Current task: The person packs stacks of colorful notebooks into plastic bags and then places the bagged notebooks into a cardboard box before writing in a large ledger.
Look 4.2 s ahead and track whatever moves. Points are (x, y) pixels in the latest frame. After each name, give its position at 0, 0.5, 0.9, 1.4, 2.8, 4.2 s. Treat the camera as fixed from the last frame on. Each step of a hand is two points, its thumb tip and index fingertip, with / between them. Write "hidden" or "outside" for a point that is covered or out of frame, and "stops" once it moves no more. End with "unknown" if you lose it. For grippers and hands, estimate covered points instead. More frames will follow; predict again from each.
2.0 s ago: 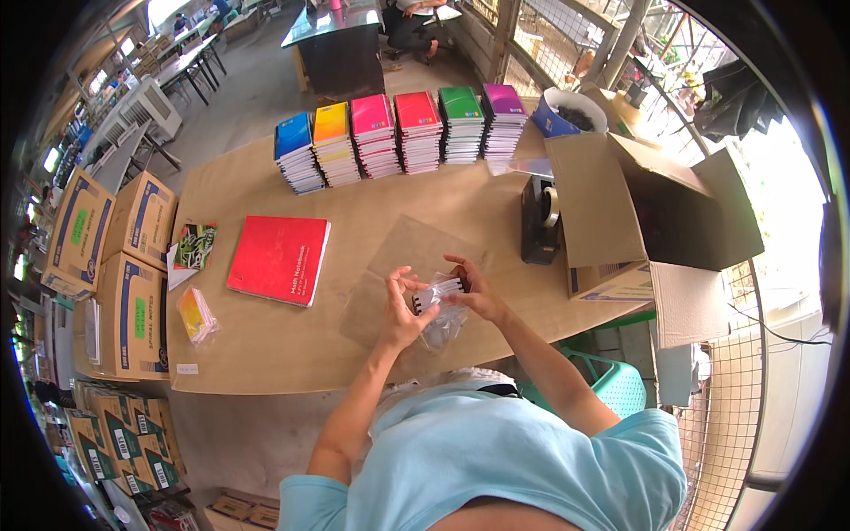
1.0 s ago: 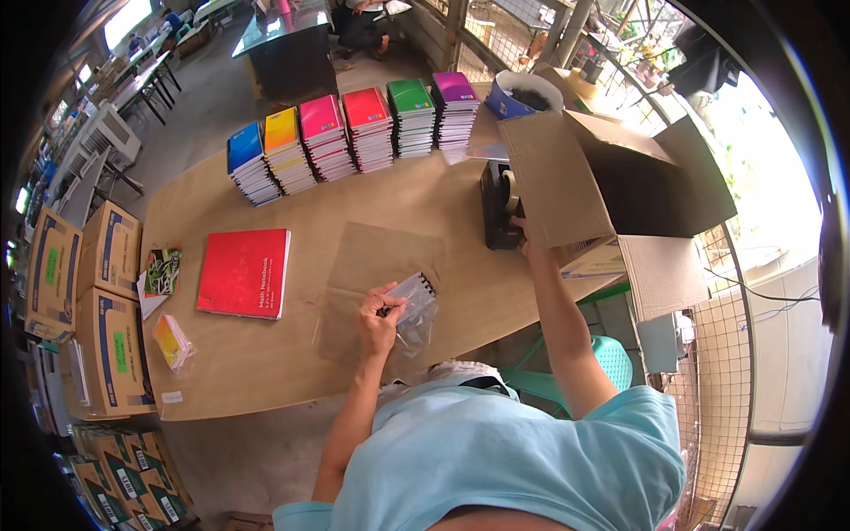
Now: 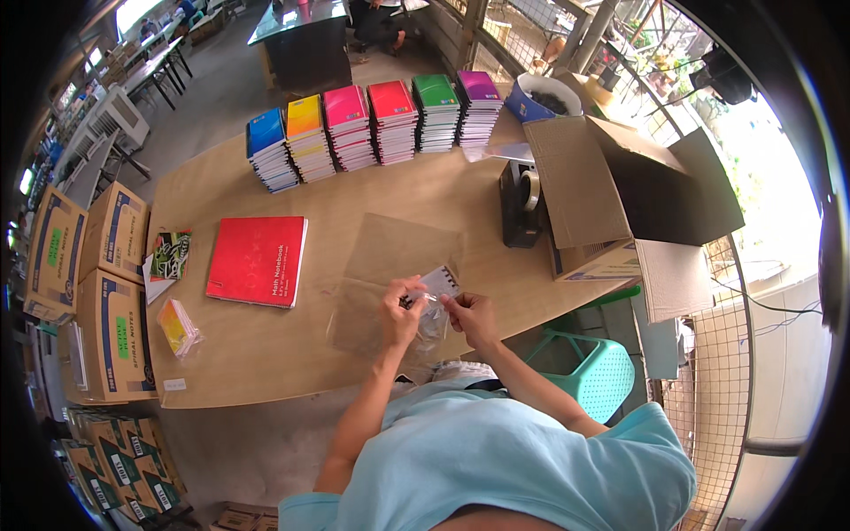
left hand: (425, 298)/(419, 286) (431, 307)/(416, 260) (414, 313)/(402, 276) (441, 316)/(415, 270) (437, 332)/(426, 302) (436, 337)/(421, 304)
right hand: (443, 298)/(449, 314) (443, 316)/(438, 300) (462, 315)/(454, 274) (439, 325)/(442, 268) (461, 264)/(464, 251) (424, 296)/(416, 243)

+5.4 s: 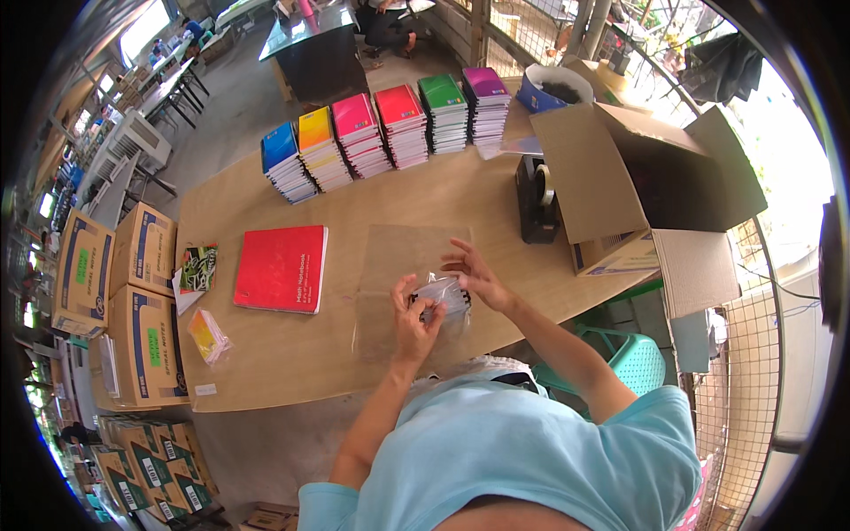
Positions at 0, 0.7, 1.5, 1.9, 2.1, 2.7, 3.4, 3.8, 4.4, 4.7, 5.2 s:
plastic-wrapped bundle of small notebooks: (442, 300) (440, 299) (446, 302) (441, 303) (447, 302) (448, 306) (446, 303) (447, 302) (477, 319) (614, 292) (671, 214)
left hand: (446, 305)/(436, 306) (437, 302)/(431, 285) (439, 304)/(437, 301) (438, 306)/(436, 305) (441, 304)/(439, 305) (447, 305)/(445, 310) (448, 328)/(452, 299) (444, 324)/(454, 295) (434, 339)/(410, 307) (419, 344)/(393, 307) (419, 349)/(395, 306)
right hand: (451, 295)/(448, 245) (443, 285)/(438, 256) (550, 214)/(558, 205) (552, 225)/(555, 223) (540, 238)/(540, 240) (455, 291)/(462, 306) (456, 305)/(468, 320) (456, 312)/(463, 320) (501, 306)/(477, 308) (645, 308)/(643, 251) (676, 202)/(671, 197)

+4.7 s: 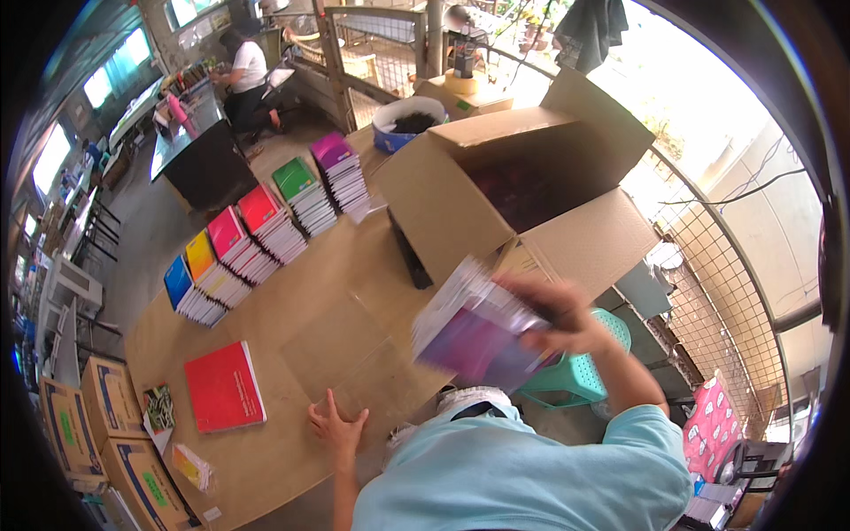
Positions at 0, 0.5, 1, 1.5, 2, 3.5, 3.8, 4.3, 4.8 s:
plastic-wrapped bundle of small notebooks: (478, 332) (557, 197) (523, 234) hidden hidden hidden hidden hidden hidden
stack of small colorful spiral notebooks: hidden hidden hidden hidden (149, 290) (181, 301) (217, 324) (227, 297) (250, 315)
left hand: (365, 416)/(327, 391) (367, 419)/(330, 390) (372, 419)/(331, 392) (379, 407)/(338, 384) (324, 383)/(289, 369) (205, 309)/(207, 298) (238, 329)/(253, 312) (257, 303)/(262, 294) (277, 319)/(293, 304)
right hand: (521, 334)/(499, 277) (557, 183)/(551, 181) (528, 235)/(520, 229) (497, 151)/(477, 102) (358, 246)/(315, 216) (220, 240)/(225, 222) (253, 319)/(237, 318) (280, 194)/(288, 185) (271, 303)/(255, 305)

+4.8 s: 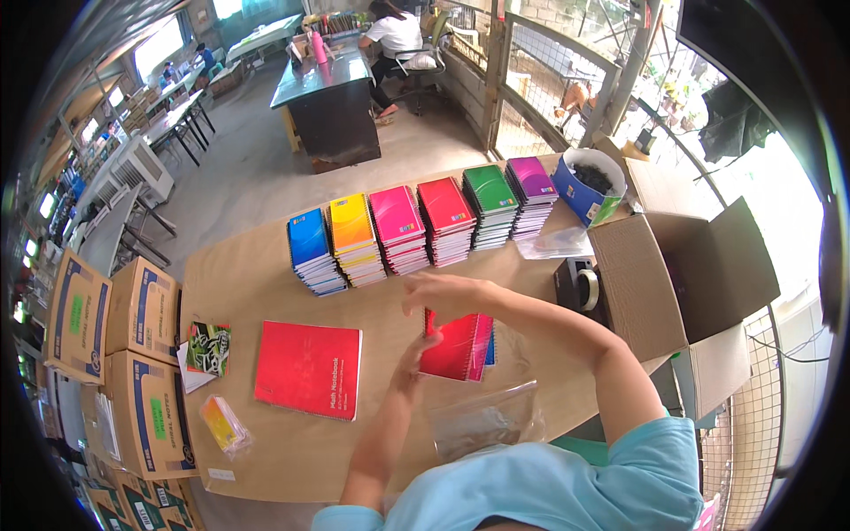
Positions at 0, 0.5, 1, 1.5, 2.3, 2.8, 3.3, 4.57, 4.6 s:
stack of small colorful spiral notebooks: (456, 345) (449, 312) (454, 340) (394, 330) (457, 330) (482, 385) (515, 436) (498, 413) (498, 411)
left hand: (431, 333)/(446, 319) (437, 313)/(437, 301) (432, 343)/(443, 330) (389, 336)/(391, 323) (440, 335)/(451, 324) (446, 359)/(462, 349) (497, 441)/(520, 424) (507, 426)/(474, 396) (506, 425)/(474, 396)
right hand: (433, 315)/(414, 311) (512, 182)/(520, 172) (414, 301)/(404, 290) (383, 249)/(370, 243) (549, 193)/(542, 178) (513, 362)/(503, 369) (539, 391)/(505, 395) (500, 433)/(503, 376) (500, 435)/(503, 378)

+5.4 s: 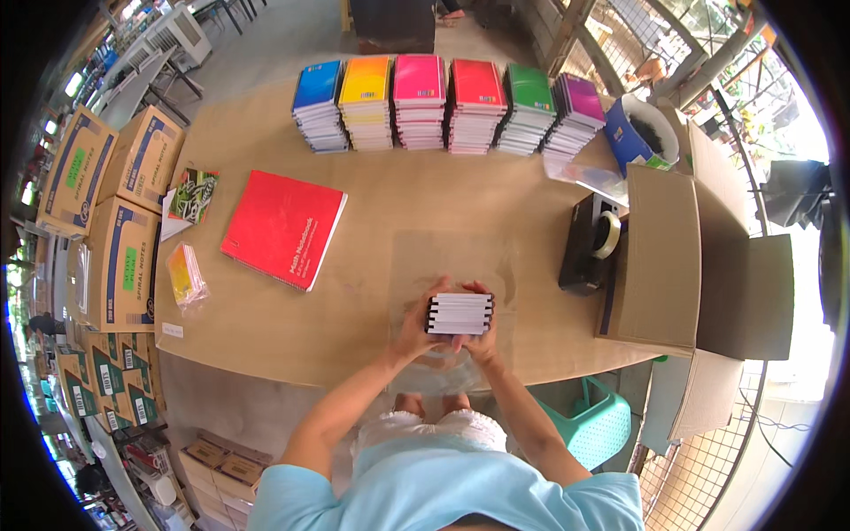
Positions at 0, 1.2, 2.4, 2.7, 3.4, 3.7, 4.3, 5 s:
clear plastic wrapping sheet: (452, 299) (452, 299) (452, 299) (452, 299) (449, 312) (450, 311) (449, 323) (450, 326)
left hand: (462, 343)/(441, 285) (456, 351)/(427, 267) (407, 351)/(396, 280) (409, 338)/(397, 293) (415, 340)/(420, 311) (416, 341)/(418, 311) (426, 354)/(426, 348) (442, 363)/(438, 355)
right hand: (452, 348)/(479, 283) (455, 340)/(476, 293) (442, 314)/(451, 280) (474, 280)/(491, 266) (501, 302)/(499, 322) (503, 298)/(499, 319) (454, 378)/(458, 362) (470, 381)/(471, 365)

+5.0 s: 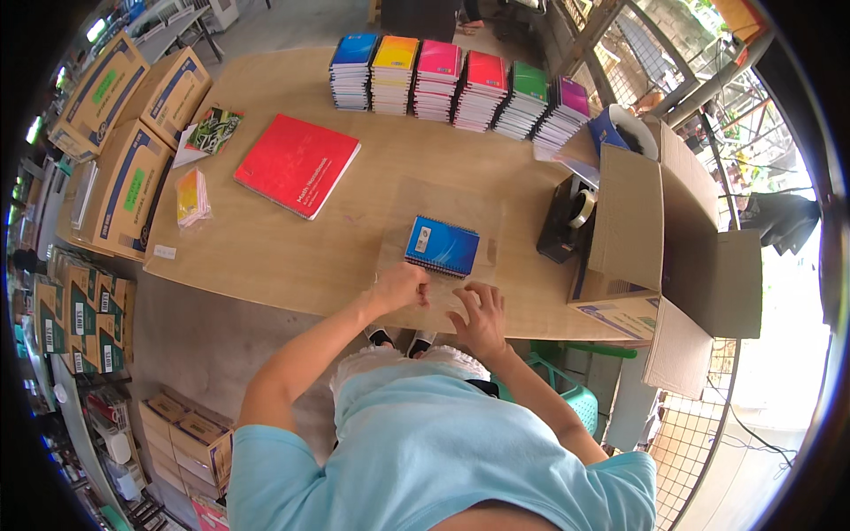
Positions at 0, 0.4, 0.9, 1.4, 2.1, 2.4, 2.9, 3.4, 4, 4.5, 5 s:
left hand: (424, 301)/(422, 293) (431, 298)/(426, 289) (425, 298)/(442, 279) (451, 305)/(462, 268) (454, 311)/(454, 267) (452, 315)/(453, 273) (453, 315)/(453, 273) (454, 312)/(455, 270) (457, 297)/(458, 259) (450, 303)/(444, 257) (456, 291)/(439, 245)
right hand: (449, 317)/(453, 298) (446, 357)/(447, 345) (486, 269)/(486, 265) (492, 250)/(498, 254) (442, 217)/(452, 233) (461, 205)/(462, 202) (459, 205)/(459, 203) (461, 208)/(457, 197) (453, 232)/(439, 228) (445, 255)/(437, 248) (447, 256)/(441, 252)

